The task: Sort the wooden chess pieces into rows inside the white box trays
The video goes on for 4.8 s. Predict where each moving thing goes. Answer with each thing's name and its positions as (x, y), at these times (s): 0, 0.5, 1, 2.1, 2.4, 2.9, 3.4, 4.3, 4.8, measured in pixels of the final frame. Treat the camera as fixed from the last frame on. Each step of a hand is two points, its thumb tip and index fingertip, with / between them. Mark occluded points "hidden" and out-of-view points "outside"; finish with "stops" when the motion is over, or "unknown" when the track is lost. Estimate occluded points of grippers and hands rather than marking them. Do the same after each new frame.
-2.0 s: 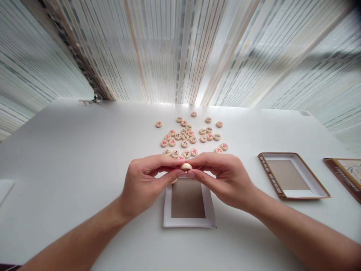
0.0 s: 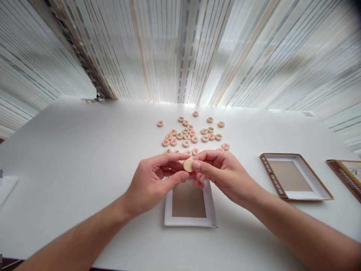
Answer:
round wooden chess piece with red character: (189, 165) (193, 172) (191, 169) (189, 168) (188, 169) (193, 174) (189, 178) (181, 180) (181, 179)
left hand: (190, 175)/(192, 157) (191, 179)/(200, 165) (191, 178)/(197, 163) (191, 176)/(192, 162) (188, 171)/(192, 162) (190, 175)/(190, 169) (193, 183)/(189, 171) (177, 161)/(177, 173) (177, 162)/(178, 173)
right hand: (189, 167)/(190, 171) (182, 183)/(193, 175) (190, 169)/(194, 177) (189, 179)/(186, 173) (189, 169)/(183, 171) (193, 184)/(191, 170) (191, 184)/(186, 177) (183, 183)/(183, 186) (183, 181)/(183, 185)

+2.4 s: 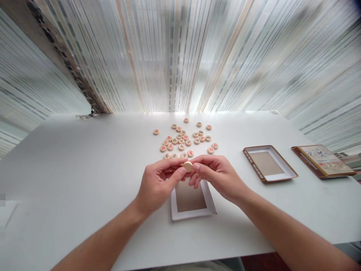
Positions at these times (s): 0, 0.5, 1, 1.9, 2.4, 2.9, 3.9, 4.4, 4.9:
round wooden chess piece with red character: (188, 166) (192, 171) (190, 174) (183, 179) stops
left hand: (189, 168)/(190, 161) (190, 172)/(189, 168) (193, 178)/(189, 169) (177, 163)/(178, 174) (177, 164)/(179, 174) (174, 160)/(176, 169) (165, 152)/(167, 154) (167, 155)/(170, 157) (168, 155)/(171, 157)
right hand: (189, 166)/(184, 169) (193, 180)/(190, 168) (191, 180)/(187, 174) (185, 181)/(185, 185) (184, 179)/(184, 183) (188, 179)/(184, 180) (187, 149)/(186, 154) (177, 129)/(180, 123) (177, 137)/(182, 135)

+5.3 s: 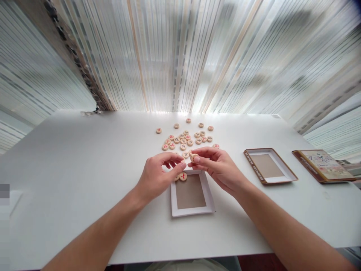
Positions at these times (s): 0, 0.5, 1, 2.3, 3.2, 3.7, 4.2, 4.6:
round wooden chess piece with red character: (193, 157) (190, 166) (191, 164) (191, 169) (191, 168) (192, 167) (192, 164) (193, 163)
left hand: (186, 164)/(185, 163) (193, 171)/(192, 166) (193, 167)/(192, 163) (195, 170)/(196, 170) (193, 170)/(195, 167) (196, 170)/(197, 161) (196, 169)/(196, 157) (197, 174)/(195, 157)
right hand: (191, 158)/(190, 154) (190, 171)/(191, 164) (192, 166)/(193, 165) (189, 170)/(195, 172) (190, 167)/(192, 171) (192, 165)/(191, 166) (193, 165)/(189, 157) (194, 164)/(190, 158)

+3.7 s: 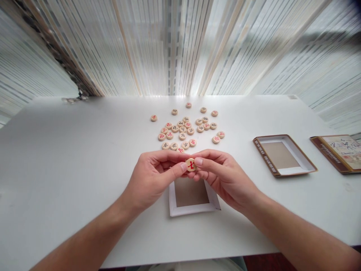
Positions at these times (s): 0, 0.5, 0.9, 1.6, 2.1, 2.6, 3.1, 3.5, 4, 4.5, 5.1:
round wooden chess piece with red character: (191, 164) (191, 160) (192, 159) (195, 164) (196, 169) (193, 163) (198, 168) (195, 169) (197, 170) (198, 169) (194, 163)
left hand: (197, 167)/(198, 155) (196, 165)/(197, 150) (198, 172)/(195, 150) (195, 171)/(200, 159) (197, 177)/(206, 166) (196, 172)/(195, 156) (195, 177)/(206, 162) (196, 178)/(204, 163) (194, 178)/(207, 165) (196, 179)/(209, 165) (189, 171)/(198, 158)
right hand: (192, 160)/(190, 161) (193, 160)/(188, 149) (194, 159)/(189, 150) (189, 175)/(189, 158) (194, 168)/(196, 170) (194, 168)/(186, 158) (188, 183)/(195, 172) (193, 166)/(194, 175) (188, 185)/(196, 174) (191, 182)/(194, 173) (194, 170)/(186, 163)

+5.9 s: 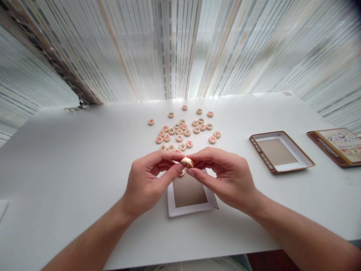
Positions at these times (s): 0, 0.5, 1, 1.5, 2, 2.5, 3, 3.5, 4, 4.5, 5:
round wooden chess piece with red character: (187, 163) (187, 164) (185, 163) (186, 163) (186, 162) (187, 163) (188, 163) (187, 163) (186, 162) (190, 166) (191, 169)
left hand: (186, 168)/(186, 159) (191, 168)/(188, 161) (187, 166)/(188, 158) (188, 163)/(192, 156) (186, 165)/(188, 154) (189, 169)/(188, 154) (189, 167)/(188, 160) (192, 167)/(191, 160) (193, 174)/(186, 157) (194, 172)/(193, 161) (192, 173)/(196, 166)
right hand: (188, 170)/(184, 162) (189, 172)/(185, 163) (193, 168)/(185, 167) (189, 171)/(184, 159) (186, 175)/(183, 160) (187, 174)/(186, 159) (188, 169)/(186, 162) (190, 167)/(184, 163) (185, 176)/(186, 159) (183, 178)/(189, 168) (184, 174)/(192, 175)

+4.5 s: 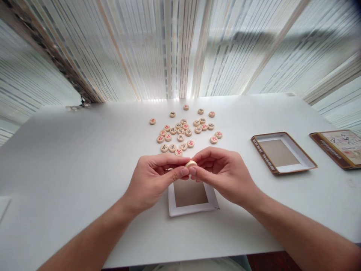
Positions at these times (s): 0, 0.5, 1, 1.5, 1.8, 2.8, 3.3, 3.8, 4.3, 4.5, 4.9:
round wooden chess piece with red character: (191, 166) (192, 169) (191, 164) (194, 167) (192, 166) (190, 162) (190, 166) (191, 170) (189, 173) (189, 174) (185, 170)
left hand: (195, 171)/(195, 161) (193, 172)/(198, 165) (193, 170)/(195, 157) (196, 174)/(198, 159) (192, 170)/(194, 161) (192, 166)/(191, 158) (190, 162)/(199, 171) (197, 169)/(199, 167) (189, 168)/(186, 152) (189, 169)/(187, 153) (166, 145)/(174, 149)
right hand: (185, 177)/(191, 168) (185, 174)/(194, 175) (189, 170)/(187, 162) (185, 181)/(192, 172) (185, 173)/(186, 170) (190, 172)/(180, 154) (191, 170)/(186, 166) (188, 172)/(190, 169) (189, 178)/(188, 175) (191, 178)/(189, 176) (189, 174)/(187, 171)

